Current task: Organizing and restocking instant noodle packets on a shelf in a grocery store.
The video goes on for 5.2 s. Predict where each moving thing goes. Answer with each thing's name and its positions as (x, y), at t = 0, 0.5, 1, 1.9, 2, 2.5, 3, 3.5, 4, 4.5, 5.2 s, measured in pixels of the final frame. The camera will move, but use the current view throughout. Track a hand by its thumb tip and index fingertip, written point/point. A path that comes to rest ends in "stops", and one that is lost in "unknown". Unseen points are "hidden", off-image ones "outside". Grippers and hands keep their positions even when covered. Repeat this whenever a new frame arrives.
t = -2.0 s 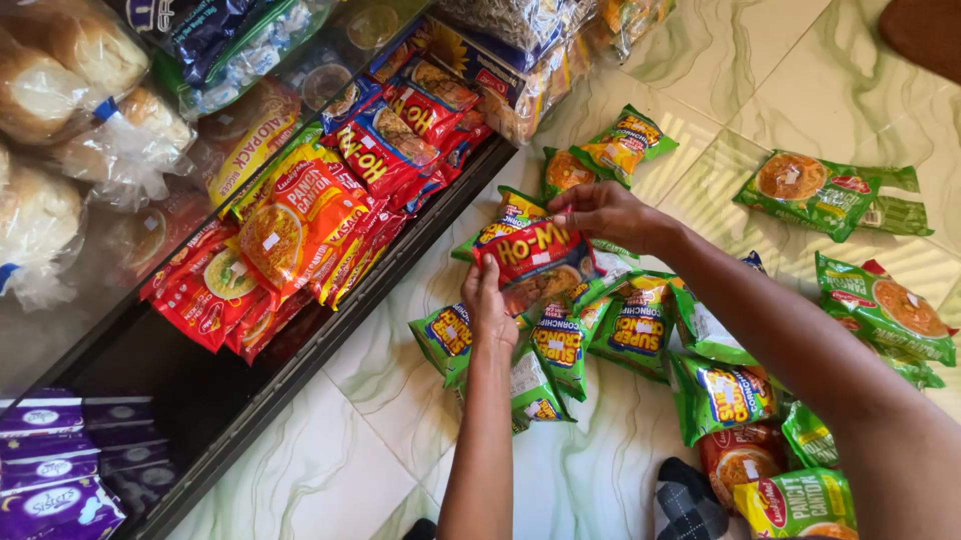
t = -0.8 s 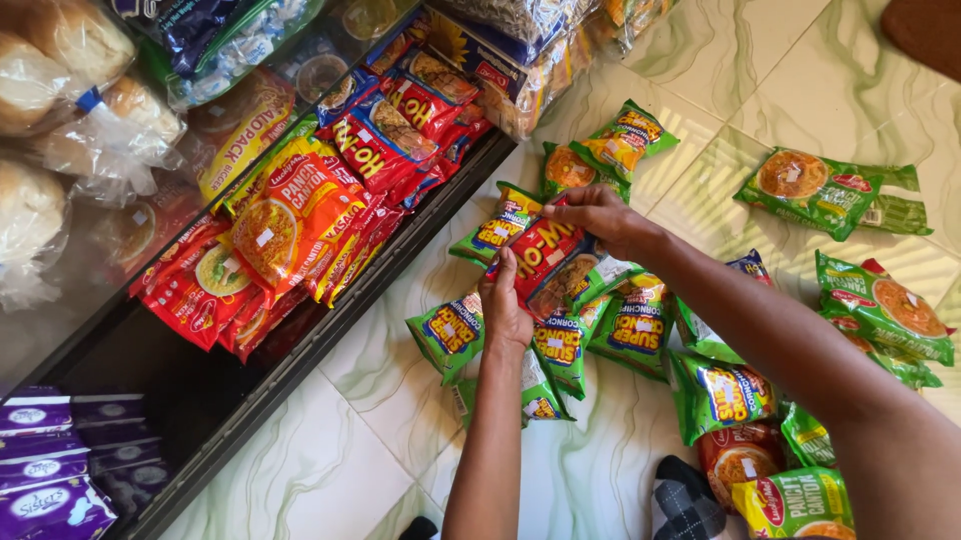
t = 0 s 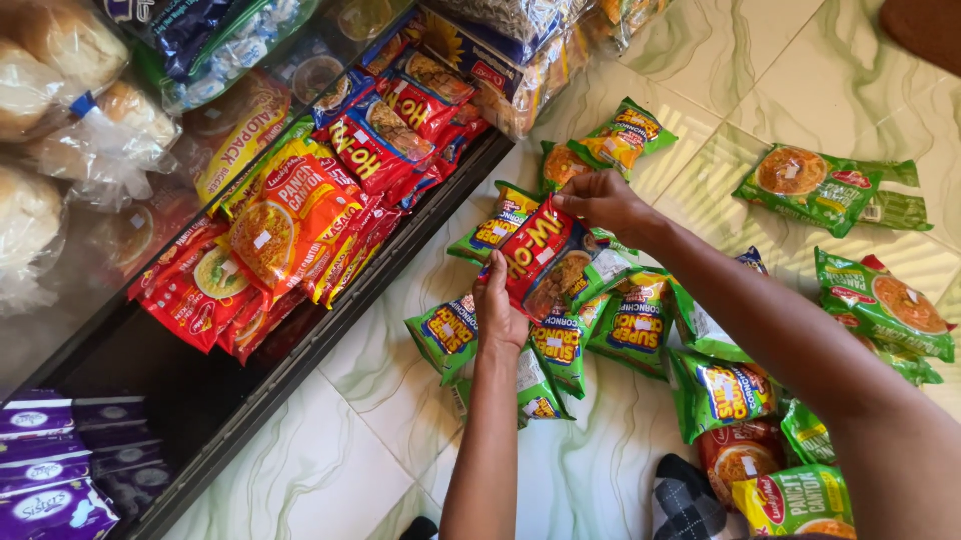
left hand: (493, 252)/(510, 242) (478, 254)/(495, 241) (482, 253)/(499, 239) (519, 249)/(518, 229) (533, 247)/(529, 229) (524, 248)/(534, 251) (498, 252)/(505, 249) (533, 253)/(528, 240) (514, 243)/(515, 235) (514, 242)/(517, 237) (488, 241)/(513, 236)
right hand: (554, 200)/(560, 213) (555, 211)/(561, 219) (555, 192)/(566, 196) (538, 219)/(541, 222) (536, 219)/(533, 220) (533, 223)/(540, 223) (550, 216)/(544, 223) (544, 214)/(542, 217) (534, 220)/(534, 226) (527, 241)/(530, 233) (536, 219)/(532, 233)

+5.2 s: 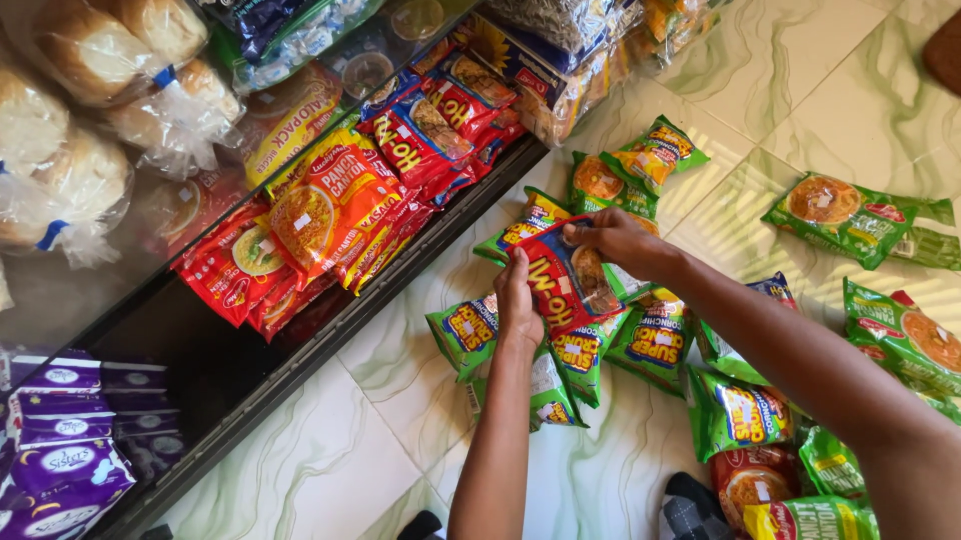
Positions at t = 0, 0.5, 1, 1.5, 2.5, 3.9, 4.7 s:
red Ho-Mi noodle packet: (568, 276) (569, 277) (547, 227) (552, 227) (528, 209) (481, 90) (465, 87)
left hand: (515, 248)/(539, 245) (502, 250)/(539, 242) (545, 253)/(540, 241) (532, 249)/(543, 239) (543, 270)/(527, 227) (491, 144)/(462, 104) (478, 120)/(460, 96)
right hand: (563, 230)/(558, 244) (576, 214)/(566, 236) (571, 225)/(563, 204) (571, 216)/(557, 215) (569, 249)/(553, 233) (527, 106)/(531, 82) (503, 101)/(503, 84)

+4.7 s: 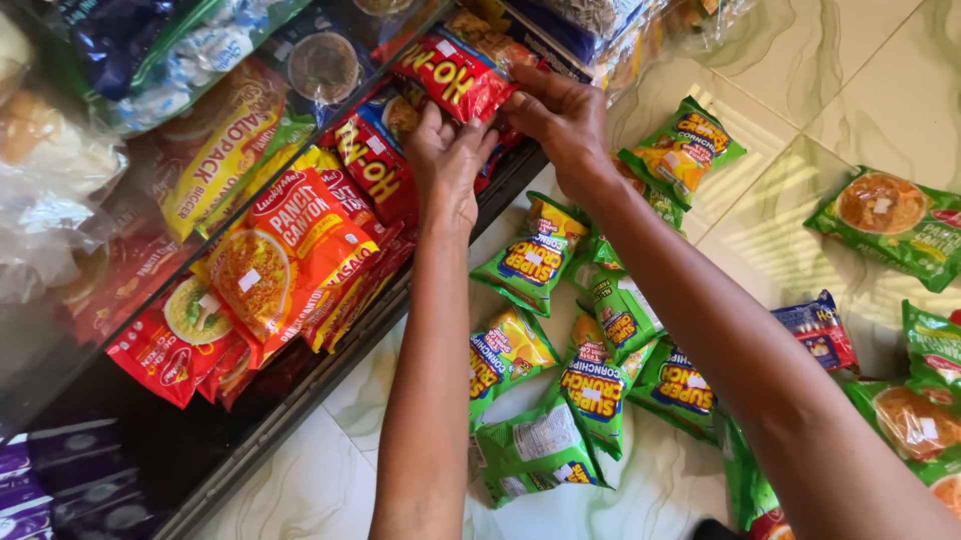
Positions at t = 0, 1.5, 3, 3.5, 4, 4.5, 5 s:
red Ho-Mi noodle packet: (812, 336) (812, 336) (803, 300) (691, 276) (659, 294) (641, 297) (635, 302)
left hand: (480, 115)/(457, 82) (617, 207)/(564, 150) (796, 353)/(774, 276) (626, 265)/(629, 260) (584, 259)/(597, 256) (565, 259)/(577, 253) (550, 257)/(572, 262)
right hand: (512, 94)/(511, 69) (703, 137)/(683, 105) (763, 261)/(745, 249) (668, 248)/(672, 241) (618, 249)/(614, 252) (614, 253)/(607, 252) (614, 231)/(611, 254)

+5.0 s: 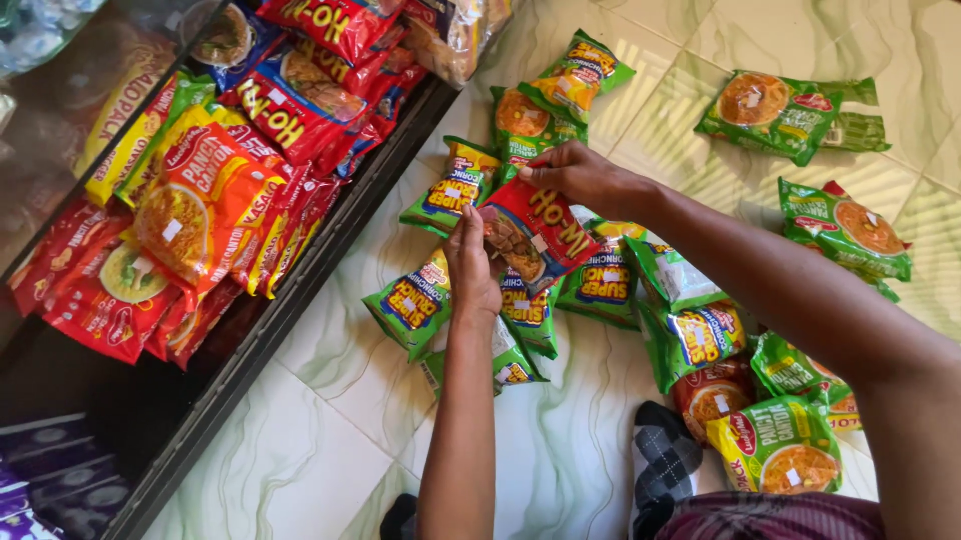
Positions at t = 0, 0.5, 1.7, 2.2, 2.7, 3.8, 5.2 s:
red Ho-Mi noodle packet: (535, 233) (523, 214) (506, 205) (507, 200) (506, 220) (515, 225) (509, 220)
left hand: (466, 209)/(492, 214) (509, 215)/(513, 193) (510, 225)/(486, 186) (480, 212)/(490, 192) (484, 210)/(482, 197) (478, 204)/(478, 196) (467, 197)/(491, 188)
right hand: (519, 175)/(523, 199) (525, 142)/(517, 167) (503, 184)/(495, 184) (516, 152)/(505, 174) (501, 195)/(493, 192) (490, 204)/(490, 193) (528, 136)/(504, 167)

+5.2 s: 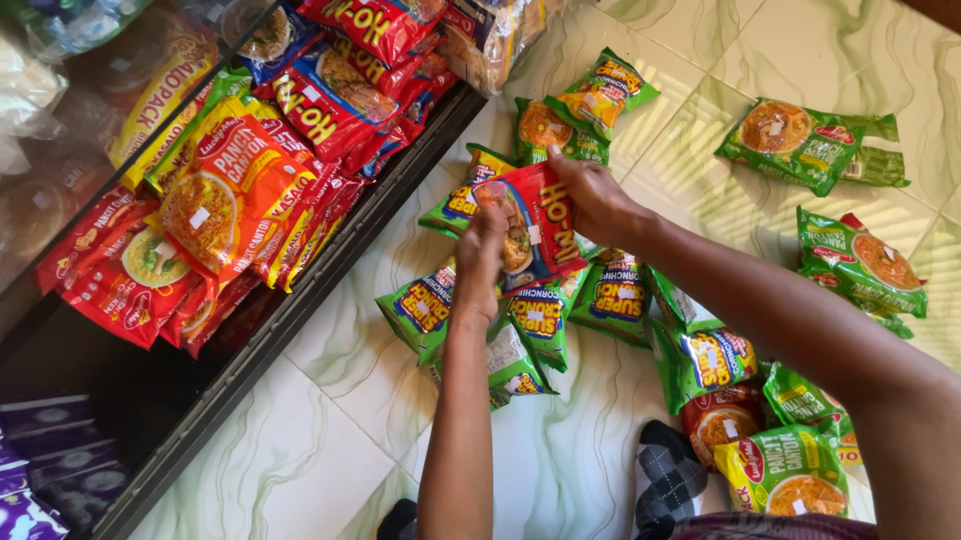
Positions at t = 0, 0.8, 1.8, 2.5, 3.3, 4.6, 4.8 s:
red Ho-Mi noodle packet: (532, 225) (526, 215) (501, 198) (504, 205) (511, 227) (542, 226) (544, 226)
left hand: (490, 201)/(512, 194) (517, 222)/(521, 208) (535, 255)/(499, 200) (523, 257)/(494, 199) (476, 226)/(473, 214) (484, 217)/(495, 220) (485, 219)/(500, 223)
right hand: (551, 146)/(525, 175) (546, 151)/(533, 175) (536, 240)/(514, 198) (549, 247)/(514, 205) (561, 189)/(539, 176) (555, 148)/(572, 163) (557, 148)/(572, 164)

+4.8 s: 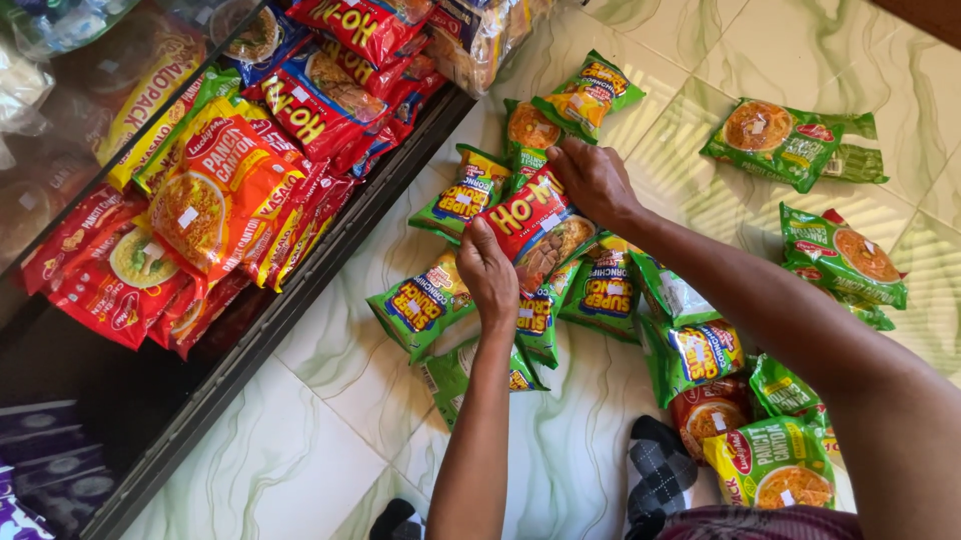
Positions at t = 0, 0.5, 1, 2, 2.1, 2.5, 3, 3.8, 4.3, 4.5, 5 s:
red Ho-Mi noodle packet: (538, 228) (535, 222) (524, 214) (519, 201) (508, 208) (500, 253) (470, 303) (542, 331) (539, 320) (541, 332) (541, 337)
left hand: (478, 221)/(493, 224) (502, 227)/(513, 211) (508, 231)/(502, 212) (456, 178)/(474, 180) (435, 184)/(462, 183) (412, 245)/(459, 236) (379, 323)/(427, 289) (463, 322)/(507, 311) stops
right hand: (550, 150)/(565, 165) (544, 140)/(542, 170) (536, 210)/(532, 199) (546, 174)/(527, 175) (537, 183)/(518, 187) (533, 209)/(511, 221) (526, 227)/(503, 244) (607, 288)/(577, 308) (617, 283)/(593, 295) (621, 292)/(579, 283) (583, 339)/(562, 292)

